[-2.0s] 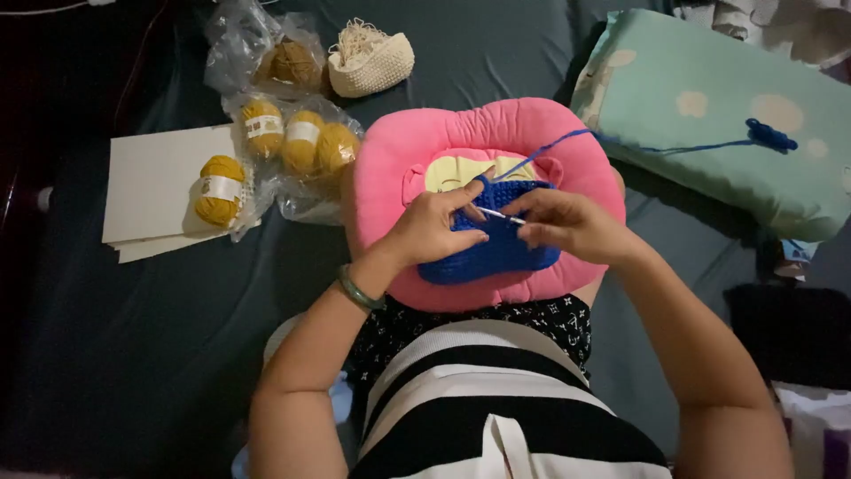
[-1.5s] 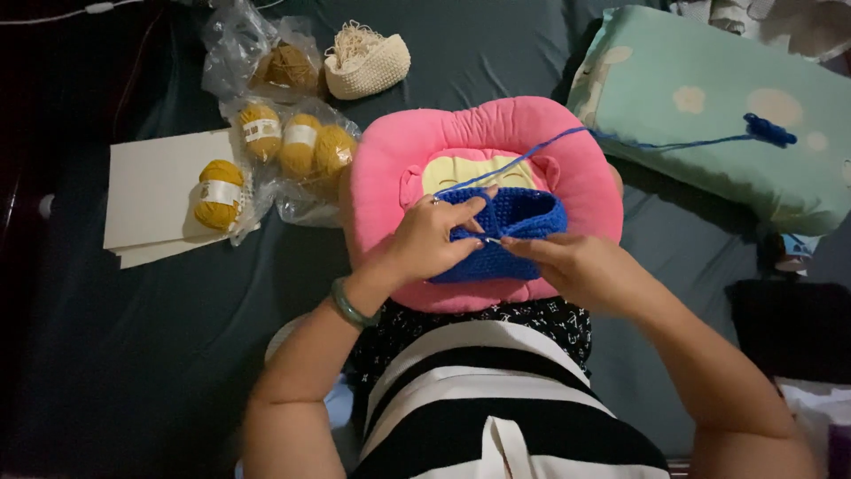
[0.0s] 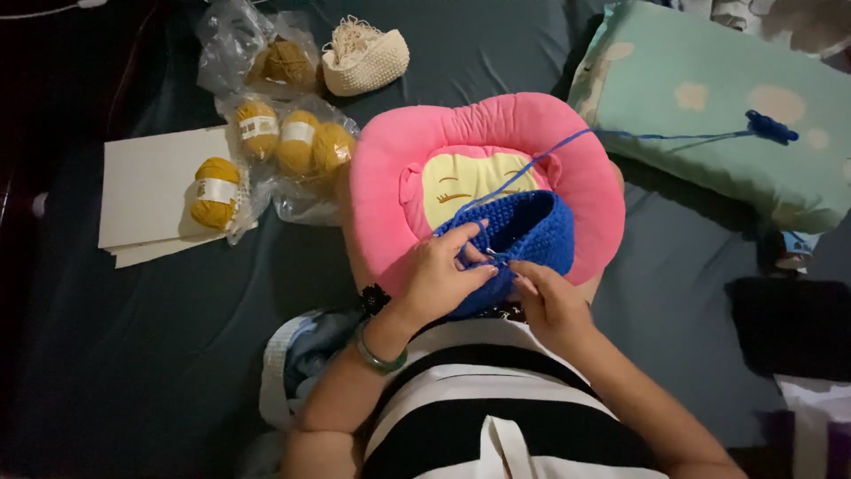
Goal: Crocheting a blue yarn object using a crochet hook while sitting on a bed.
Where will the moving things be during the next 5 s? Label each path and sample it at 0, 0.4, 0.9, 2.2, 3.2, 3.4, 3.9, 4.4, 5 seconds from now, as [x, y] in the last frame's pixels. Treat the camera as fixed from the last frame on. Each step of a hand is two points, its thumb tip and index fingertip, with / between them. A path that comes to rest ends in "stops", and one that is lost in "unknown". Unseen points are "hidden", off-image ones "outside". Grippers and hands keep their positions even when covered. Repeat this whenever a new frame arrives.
blue crocheted piece: [508, 247] [523, 239] [511, 255] [518, 243] [505, 289] [511, 287] [484, 263] [500, 281] [491, 254]
crochet hook with pink handle: [505, 265] [529, 259] [525, 252] [517, 237] [526, 258] [533, 259] [557, 257] [515, 241] [496, 235]
left hand: [492, 271]/[487, 226] [508, 269]/[518, 238] [494, 256]/[502, 239] [508, 259]/[515, 246] [512, 278]/[505, 250] [508, 279]/[498, 256] [497, 283]/[495, 263] [501, 270]/[479, 246] [469, 264]/[475, 251]
right hand: [516, 283]/[511, 265] [574, 286]/[530, 258] [552, 265]/[525, 240] [525, 260]/[539, 255] [554, 267]/[548, 267] [566, 269]/[557, 266] [595, 256]/[583, 259] [530, 243]/[498, 218] [529, 241]/[500, 233]

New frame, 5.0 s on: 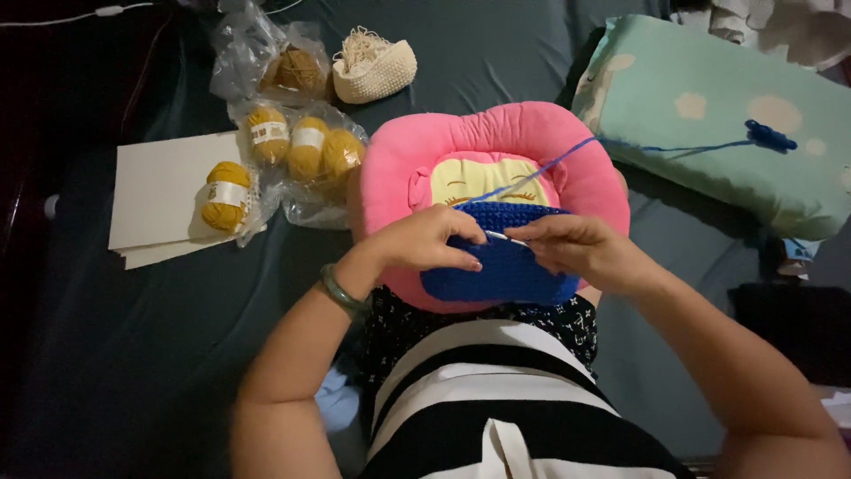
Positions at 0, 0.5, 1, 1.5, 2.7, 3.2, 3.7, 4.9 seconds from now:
blue crocheted piece: [500, 255] [506, 250] [530, 231] [518, 251] [524, 245] [523, 296] [498, 263] [503, 267]
crochet hook with pink handle: [505, 237] [514, 244] [517, 221] [539, 247] [520, 251] [527, 256] [556, 250] [508, 237]
left hand: [479, 265]/[484, 253] [496, 257]/[493, 242] [516, 241]/[505, 226] [502, 256]/[510, 243] [506, 258]/[508, 213] [528, 276]/[523, 247] [510, 273]/[508, 255] [488, 267]/[492, 247]
right hand: [537, 243]/[509, 235] [576, 269]/[524, 245] [532, 241]/[518, 232] [581, 261]/[535, 247] [529, 261]/[519, 232] [570, 269]/[545, 258] [573, 243]/[577, 253] [543, 245]/[521, 236]

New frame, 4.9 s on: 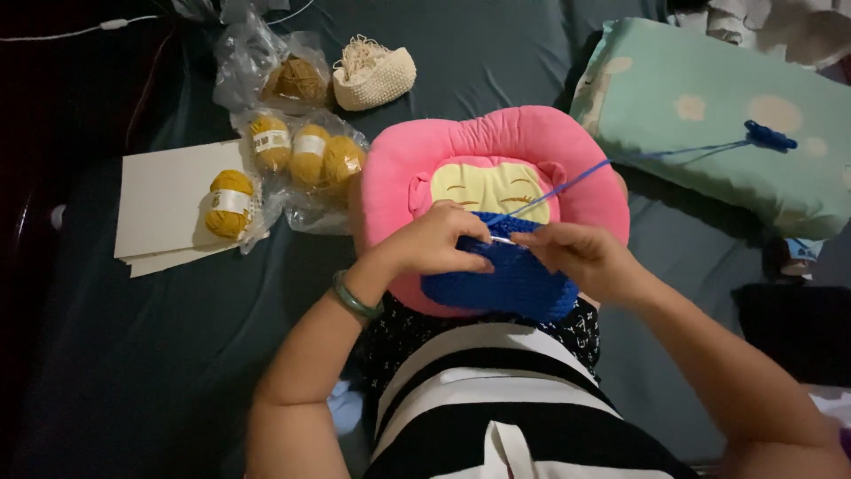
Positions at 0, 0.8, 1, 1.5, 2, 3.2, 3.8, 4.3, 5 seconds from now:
blue crocheted piece: [503, 270] [505, 212] [508, 215] [522, 245] [537, 258] [523, 275] [507, 271] [515, 284] [508, 254]
crochet hook with pink handle: [507, 241] [509, 229] [506, 223] [536, 249] [535, 244] [534, 253] [556, 269] [507, 253] [528, 238]
left hand: [488, 271]/[491, 250] [503, 242]/[493, 237] [509, 241]/[501, 234] [507, 257]/[511, 245] [517, 259]/[518, 242] [515, 269]/[507, 253] [505, 290]/[510, 276] [513, 277]/[505, 261] [504, 262]/[503, 247]
right hand: [542, 248]/[519, 240] [549, 255]/[515, 237] [518, 242]/[507, 236] [581, 260]/[541, 250] [560, 256]/[536, 233] [581, 262]/[548, 255] [623, 256]/[580, 262] [541, 257]/[507, 246] [547, 247]/[526, 226]

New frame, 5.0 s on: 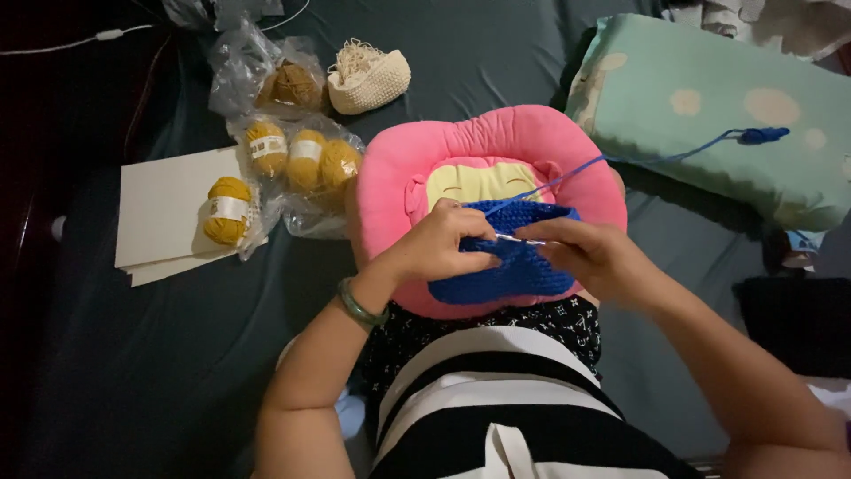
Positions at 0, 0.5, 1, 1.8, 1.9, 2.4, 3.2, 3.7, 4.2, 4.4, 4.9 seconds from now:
blue crocheted piece: [503, 255] [495, 276] [495, 273] [489, 243] [487, 243] [486, 229] [487, 238] [498, 246] [501, 256] [503, 256] [504, 246]
crochet hook with pink handle: [521, 239] [499, 243] [501, 243] [504, 231] [503, 228] [475, 200] [479, 225] [503, 255] [519, 274] [518, 276] [513, 261]
small blue yarn bundle: [762, 134] [762, 134] [762, 134] [762, 134] [762, 134] [762, 134] [762, 134] [762, 134] [762, 134] [762, 134] [732, 135]
left hand: [499, 263]/[497, 249] [444, 205]/[478, 252] [479, 282]/[486, 255] [481, 253]/[480, 237] [484, 238]/[481, 237] [444, 193]/[456, 201] [457, 246]/[461, 215] [473, 266]/[486, 230] [483, 245]/[499, 243] [466, 250]/[498, 262] [498, 286]/[504, 240]
right hand: [541, 248]/[519, 228] [529, 251]/[509, 241] [531, 253]/[512, 241] [532, 240]/[511, 221] [529, 240]/[511, 223] [497, 193]/[484, 195] [502, 227]/[474, 216] [567, 262]/[515, 255] [581, 279]/[531, 275] [579, 281]/[531, 279] [570, 273]/[522, 260]

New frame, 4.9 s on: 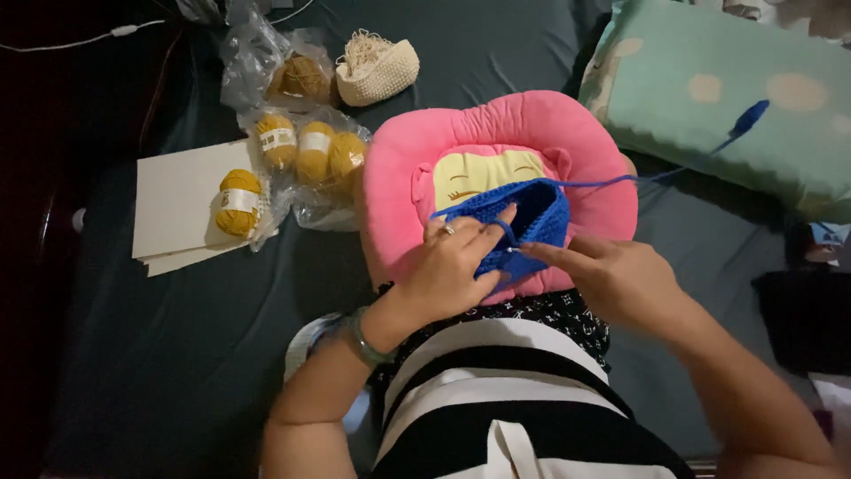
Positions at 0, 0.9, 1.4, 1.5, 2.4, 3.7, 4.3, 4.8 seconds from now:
blue crocheted piece: [508, 233] [498, 189] [501, 197] [502, 197] [515, 236] [501, 184] [489, 193] [514, 237]
crochet hook with pink handle: [517, 249] [514, 222] [499, 213] [501, 214] [522, 233] [513, 217] [498, 218] [515, 217]
left hand: [502, 274]/[508, 227] [498, 224]/[509, 193] [497, 224]/[480, 186] [501, 225]/[481, 188] [504, 247]/[510, 222] [498, 229]/[500, 208] [486, 228]/[482, 214] [496, 229]/[499, 217]
right hand: [576, 262]/[526, 247] [542, 248]/[511, 226] [513, 230]/[512, 217] [514, 230]/[508, 214] [549, 243]/[528, 230] [549, 238]/[508, 217] [537, 232]/[502, 222] [546, 226]/[524, 215]

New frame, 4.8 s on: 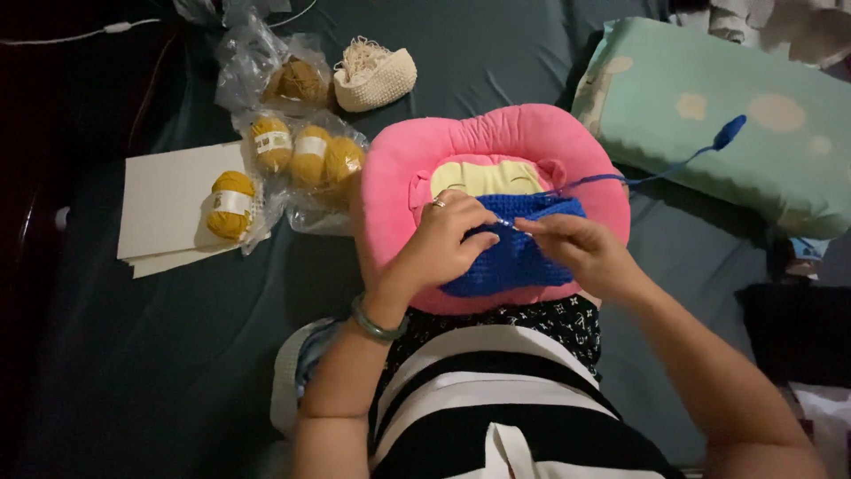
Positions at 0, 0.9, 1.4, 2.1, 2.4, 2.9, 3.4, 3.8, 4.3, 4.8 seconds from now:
blue crocheted piece: [512, 246] [516, 240] [506, 276] [506, 276] [520, 286] [525, 284] [533, 295] [523, 283] [496, 220] [507, 223]
crochet hook with pink handle: [513, 226] [494, 226] [519, 245] [533, 275] [540, 266] [544, 267] [550, 260] [526, 241] [500, 222] [512, 230]
left hand: [494, 238]/[498, 226] [498, 244]/[492, 223] [516, 276]/[518, 237] [492, 296]/[487, 277] [524, 297]/[491, 272] [517, 300]/[489, 272] [535, 288]/[511, 263] [499, 280]/[505, 256] [490, 248]/[488, 228] [500, 244]/[492, 231]
right hand: [544, 235]/[522, 225] [517, 249]/[511, 217] [564, 262]/[535, 253] [562, 279]/[554, 281] [574, 276]/[560, 266] [565, 268]/[565, 273] [580, 254]/[571, 260] [553, 244]/[521, 230] [542, 227]/[510, 214] [564, 245]/[526, 239]

